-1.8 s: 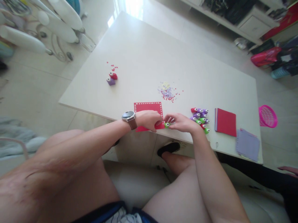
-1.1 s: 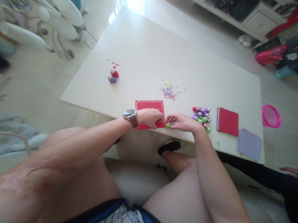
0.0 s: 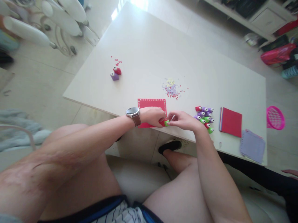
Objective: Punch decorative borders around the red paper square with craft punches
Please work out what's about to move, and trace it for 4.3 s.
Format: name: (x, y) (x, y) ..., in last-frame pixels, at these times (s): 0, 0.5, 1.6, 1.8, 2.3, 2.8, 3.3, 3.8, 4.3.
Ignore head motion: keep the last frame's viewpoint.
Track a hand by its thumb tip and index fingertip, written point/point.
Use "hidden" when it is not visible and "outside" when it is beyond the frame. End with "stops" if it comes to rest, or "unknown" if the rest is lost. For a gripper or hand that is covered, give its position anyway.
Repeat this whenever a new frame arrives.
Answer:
green craft punch: (166, 123) (167, 123) (174, 118) (179, 119) (180, 120) (179, 121) (175, 110) (145, 89) hidden
left hand: (161, 125)/(158, 124) (168, 123)/(160, 122) (163, 118)/(159, 121) (158, 120)/(157, 121) (157, 120)/(156, 121) (158, 120)/(157, 121) (174, 113)/(174, 107) (147, 93)/(146, 90) (140, 88)/(140, 86)
right hand: (167, 124)/(168, 122) (167, 124)/(169, 120) (177, 120)/(173, 118) (182, 121)/(178, 118) (180, 123)/(174, 121) (178, 117)/(178, 112) (174, 113)/(175, 109) (173, 110)/(173, 105) (172, 110)/(171, 108)

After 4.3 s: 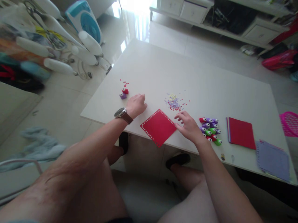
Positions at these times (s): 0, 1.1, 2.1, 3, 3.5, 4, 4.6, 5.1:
red paper square with punched border: (159, 128) (156, 132) stops
red craft punch: (203, 120) (200, 120) (177, 123) (177, 123) (175, 124) (173, 124) stops
left hand: (145, 104)/(145, 102) (162, 125)/(166, 120) (162, 120)/(165, 120) (163, 119)/(167, 118) (162, 119)/(167, 118) (162, 120)/(167, 118) (164, 123)/(166, 123) (165, 122)/(166, 123)
right hand: (176, 123)/(174, 121) (197, 123)/(194, 119) (181, 126)/(178, 125) (180, 125)/(178, 124) (177, 126)/(175, 125) (175, 126)/(173, 126) stops

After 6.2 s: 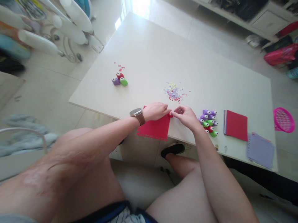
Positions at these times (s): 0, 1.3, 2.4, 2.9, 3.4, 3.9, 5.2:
red craft punch: (171, 115) (174, 113) (182, 115) (182, 114) (181, 115) (181, 114) (181, 110)
left hand: (171, 110)/(165, 113) (165, 110)/(163, 112) (172, 112)/(172, 111) (171, 111)/(172, 113) (162, 87)/(162, 88) (116, 64)/(113, 61) (145, 64)/(144, 59)
right hand: (170, 113)/(174, 113) (173, 114)/(175, 109) (181, 115)/(181, 113) (182, 114)/(182, 113) (182, 115)/(182, 114) (181, 114)/(181, 113) (181, 113)/(180, 112)

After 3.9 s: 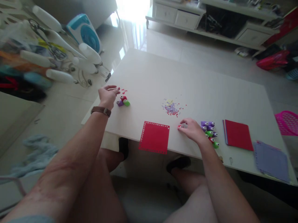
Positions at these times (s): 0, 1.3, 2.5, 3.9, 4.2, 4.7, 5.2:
red craft punch: (180, 127) (179, 124) (145, 106) (130, 102) stops
purple craft punch: hidden hidden (199, 133) (198, 132) (187, 130) (179, 128) (176, 127)
left hand: (119, 89)/(117, 87) (143, 88)/(142, 84) (143, 109)/(146, 109) (156, 128)/(158, 123) (154, 127)/(157, 122) (156, 129)/(160, 123) (159, 123)/(163, 124)
right hand: (180, 127)/(180, 125) (180, 126)/(179, 125) (172, 125)/(172, 123) (199, 134)/(197, 130) (189, 131)/(187, 128) (181, 129)/(179, 128) (178, 128)/(176, 127)

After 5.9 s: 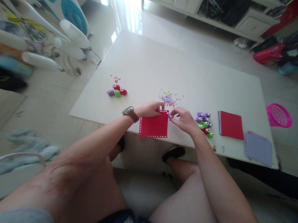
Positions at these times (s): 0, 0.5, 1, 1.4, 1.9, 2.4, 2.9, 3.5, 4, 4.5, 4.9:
purple craft punch: (170, 116) (169, 119) (168, 119) (168, 118) (166, 118) (165, 117) (168, 117) (171, 117) (177, 118) stops
left hand: (158, 113)/(164, 111) (157, 114)/(162, 113) (160, 115)/(164, 112) (162, 119)/(161, 118) (162, 119)/(161, 118) (163, 120)/(162, 119) (168, 116)/(162, 116) (161, 115)/(161, 117) stops
right hand: (172, 118)/(171, 117) (171, 120)/(169, 119) (170, 120)/(167, 121) (167, 119)/(168, 119) (167, 117)/(168, 117) (166, 117)/(167, 117) (165, 117)/(169, 116) (170, 120)/(171, 114) (178, 121)/(175, 117) (174, 118)/(171, 110) (179, 122)/(174, 118)

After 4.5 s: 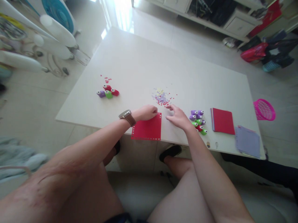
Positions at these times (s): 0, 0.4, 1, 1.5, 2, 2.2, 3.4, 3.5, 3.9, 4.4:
purple craft punch: (171, 118) (171, 118) (163, 106) (120, 96) (118, 97) (118, 97) (116, 98) stops
purple craft punch: (193, 118) (193, 118) (193, 118) (193, 118) (193, 118) (193, 118) (171, 114) (170, 115) (168, 115) (167, 114)
left hand: (155, 114)/(155, 117) (155, 114)/(154, 117) (164, 108)/(163, 105) (122, 100)/(123, 98) (117, 100)/(120, 101) (116, 97)/(121, 97) (151, 116)/(153, 110) (151, 116)/(153, 110) (151, 114)/(152, 113) (153, 111)/(156, 111)
right hand: (168, 117)/(165, 109) (173, 121)/(169, 117) (163, 109)/(165, 104) (159, 118)/(156, 116) (156, 122)/(154, 122) (156, 122)/(154, 122) (171, 117)/(168, 116) (171, 118)/(167, 116) (170, 117)/(167, 116) (169, 116)/(167, 115)

